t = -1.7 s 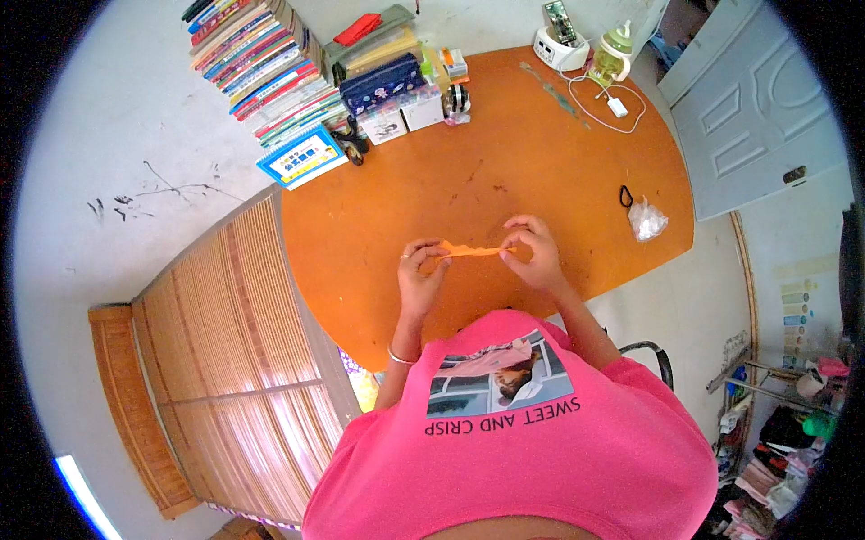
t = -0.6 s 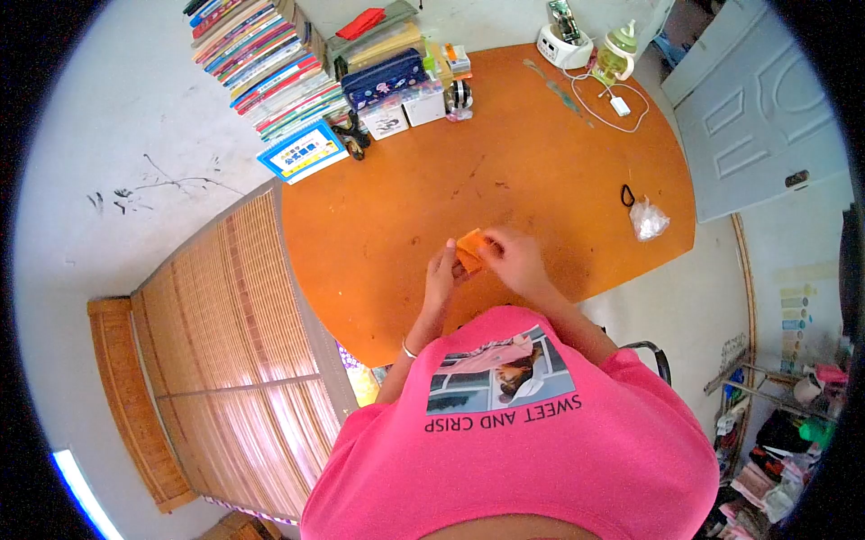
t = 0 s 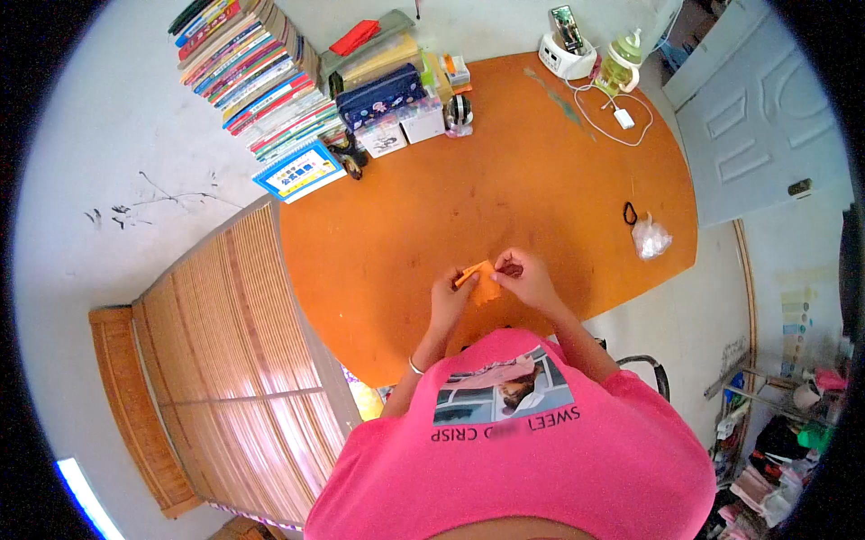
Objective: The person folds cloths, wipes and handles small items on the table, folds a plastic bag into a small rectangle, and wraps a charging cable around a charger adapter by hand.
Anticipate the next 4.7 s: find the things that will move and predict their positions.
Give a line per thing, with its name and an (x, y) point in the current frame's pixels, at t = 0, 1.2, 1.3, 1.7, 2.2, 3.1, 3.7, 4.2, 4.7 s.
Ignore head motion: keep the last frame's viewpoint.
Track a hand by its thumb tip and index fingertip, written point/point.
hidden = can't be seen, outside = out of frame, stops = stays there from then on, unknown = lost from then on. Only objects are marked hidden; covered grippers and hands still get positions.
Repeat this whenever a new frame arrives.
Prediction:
small orange cloth: (482, 281) (517, 110) (514, 101) (461, 56) (471, 63) (455, 65) stops
clear plastic bag with red print: (650, 238) (650, 238) (650, 238) (650, 238) (650, 238) (460, 277) (473, 261) (441, 261) (416, 304)
left hand: (475, 275)/(475, 272) (458, 65)/(454, 65) (456, 64)/(453, 64) (452, 36)/(445, 37) (478, 62)/(468, 54) (463, 277)/(455, 267) (460, 262)/(462, 255) (419, 263)/(423, 256) (330, 315)/(338, 318)
right hand: (493, 275)/(500, 268) (526, 106)/(522, 104) (522, 98)/(518, 95) (460, 63)/(460, 58) (585, 186)/(585, 175) (475, 261)/(458, 256) (475, 270)/(470, 256) (463, 244)/(459, 226) (475, 274)/(470, 271)

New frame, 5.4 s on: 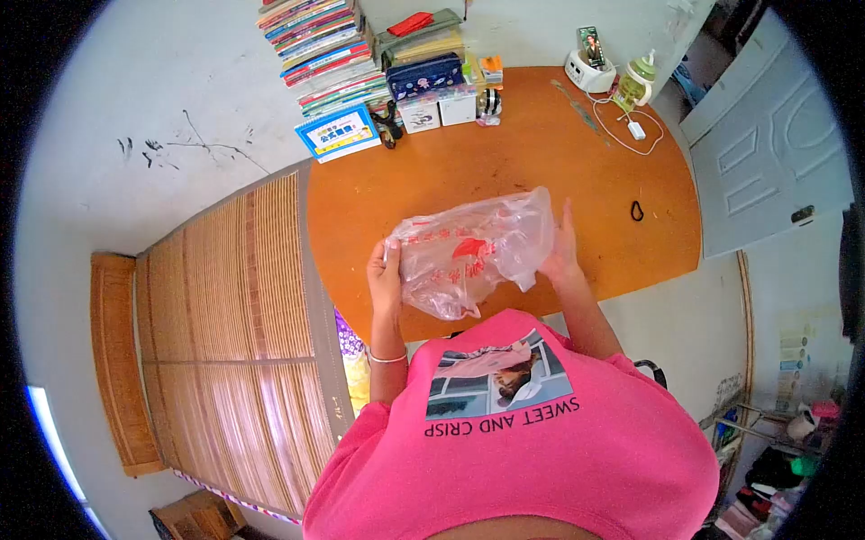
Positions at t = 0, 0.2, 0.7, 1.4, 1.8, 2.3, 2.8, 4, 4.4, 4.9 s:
clear plastic bag with red print: (469, 251) (465, 249) (463, 245) (460, 242) (467, 243) (476, 246) (450, 137) (496, 222) (465, 256) (464, 261)
left hand: (397, 243)/(406, 239) (408, 245)/(411, 240) (384, 242)/(378, 228) (403, 225)/(406, 227) (393, 230)/(383, 224) (418, 233)/(417, 239) (400, 217)/(388, 203) (413, 254)/(410, 251) (405, 310)/(397, 299) (403, 255)/(397, 246)
right hand: (554, 202)/(525, 195) (523, 233)/(512, 229) (553, 218)/(545, 213) (529, 232)/(518, 211) (545, 223)/(536, 209) (529, 225)/(528, 218) (508, 170)/(510, 138) (561, 244)/(565, 236) (530, 271)/(533, 258) (491, 204)/(487, 186)

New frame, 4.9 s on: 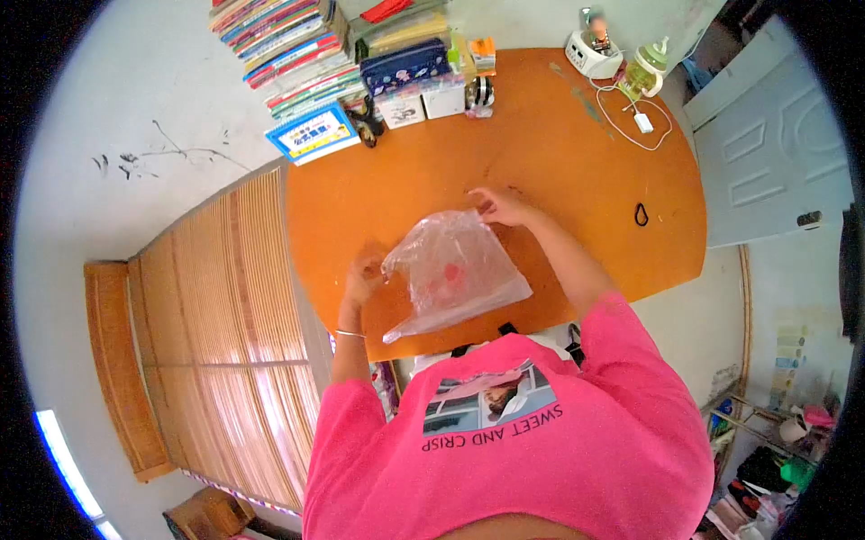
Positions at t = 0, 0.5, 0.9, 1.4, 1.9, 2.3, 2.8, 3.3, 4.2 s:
clear plastic bag with red print: (453, 274) (450, 282) (438, 275) (433, 277) (427, 228) (427, 234) (434, 244) (434, 244) (438, 263)
left hand: (387, 268)/(381, 259) (366, 277)/(360, 277) (390, 252)/(379, 234) (423, 245)/(416, 239) (396, 239)/(391, 241) (404, 294)/(404, 273) (414, 306)/(419, 287) (412, 302)/(417, 289) (415, 294)/(415, 300)
right hand: (481, 212)/(477, 191) (494, 235)/(507, 231) (479, 233)/(488, 232) (479, 231)/(475, 223) (461, 275)/(451, 253) (495, 256)/(477, 250) (495, 272)/(482, 268) (491, 269)/(480, 265) (479, 264)/(486, 264)

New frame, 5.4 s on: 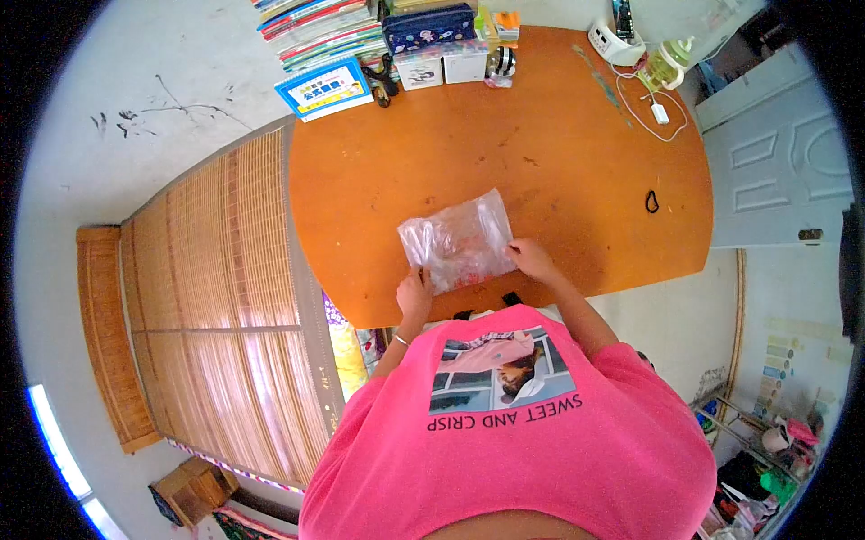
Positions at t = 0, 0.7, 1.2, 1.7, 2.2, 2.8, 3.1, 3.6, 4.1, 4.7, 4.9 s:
clear plastic bag with red print: (458, 243) (451, 231) (452, 227) (448, 218) (446, 211) (450, 207) (453, 209) (447, 214) (446, 219) (419, 227) (414, 228)
left hand: (430, 268)/(424, 276) (454, 259)/(438, 228) (452, 254)/(433, 223) (453, 243)/(427, 213) (450, 225)/(421, 198) (447, 224)/(415, 200) (448, 225)/(416, 202) (453, 246)/(437, 218) (461, 248)/(458, 239) (400, 233)/(415, 235) (405, 234)/(410, 234)
right hand: (504, 253)/(507, 253) (482, 247)/(474, 216) (482, 241)/(477, 210) (465, 236)/(461, 199) (459, 211)/(459, 177) (462, 213)/(462, 177) (470, 197)/(476, 166) (493, 220)/(501, 213) (479, 232)/(479, 214) (431, 256)/(426, 222) (417, 276)/(406, 242)

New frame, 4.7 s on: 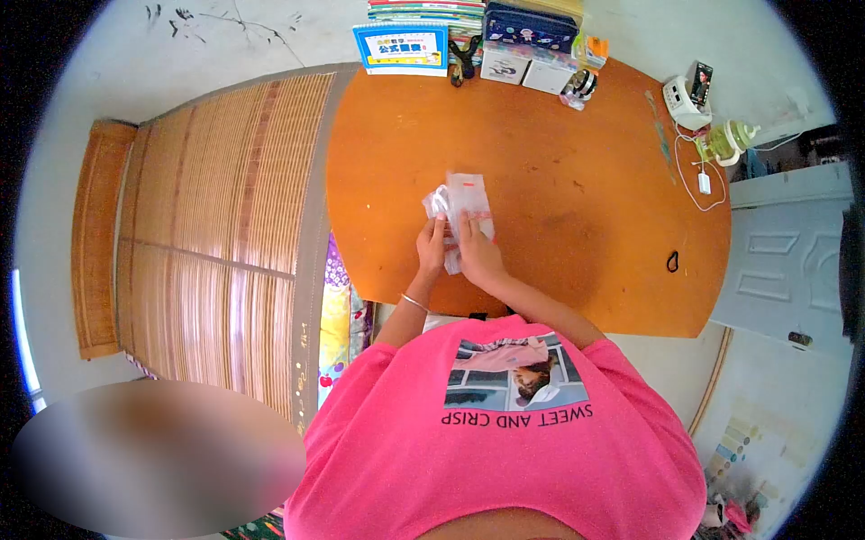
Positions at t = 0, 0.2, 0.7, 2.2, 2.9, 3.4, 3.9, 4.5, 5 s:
clear plastic bag with red print: (461, 216) (454, 215) (455, 223) (459, 226) (462, 228) (461, 227) (485, 234) (488, 230) (486, 226)
left hand: (440, 216)/(452, 222) (442, 218)/(446, 219) (440, 224)/(432, 216) (479, 228)/(475, 197) (482, 230)/(476, 197) (480, 231)/(469, 195) (473, 287)/(480, 240) (475, 253)/(471, 242) (474, 223)/(458, 222)
right hand: (465, 248)/(470, 214) (443, 264)/(443, 227) (473, 277)/(469, 252) (479, 287)/(476, 256) (476, 295)/(469, 268) (487, 269)/(481, 252) (498, 275)/(504, 270) (509, 248)/(508, 244) (506, 222)/(512, 228)

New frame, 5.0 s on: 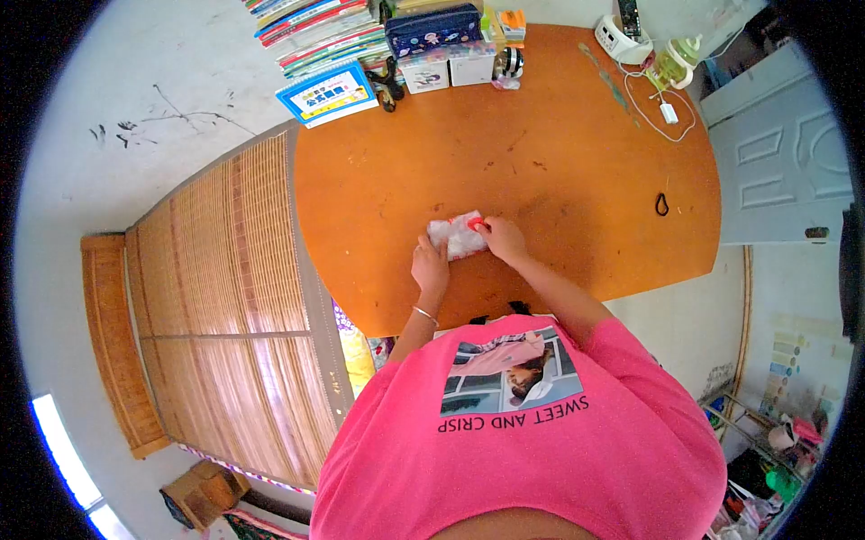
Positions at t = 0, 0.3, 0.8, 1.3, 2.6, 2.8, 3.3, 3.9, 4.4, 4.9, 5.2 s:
clear plastic bag with red print: (458, 236) (460, 234) (457, 237) (461, 233) (468, 231) (467, 235) (493, 242) (501, 250) (523, 246) (555, 198) (562, 163)
left hand: (445, 238)/(431, 241) (466, 241)/(461, 215) (466, 242)/(455, 215) (468, 239)/(456, 214) (470, 242)/(456, 215) (470, 241)/(449, 216) (484, 253)/(482, 243) (484, 242)/(490, 228) (503, 232)/(508, 224) (536, 193)/(534, 176) (538, 145)/(533, 135)
right hand: (476, 226)/(485, 230) (474, 227)/(485, 231) (456, 247)/(455, 216) (457, 245)/(463, 209) (480, 240)/(490, 225) (482, 239)/(487, 230) (506, 231)/(504, 215) (521, 243)/(512, 236) (552, 246)/(534, 237) (571, 203)/(565, 195) (579, 175)/(572, 166)

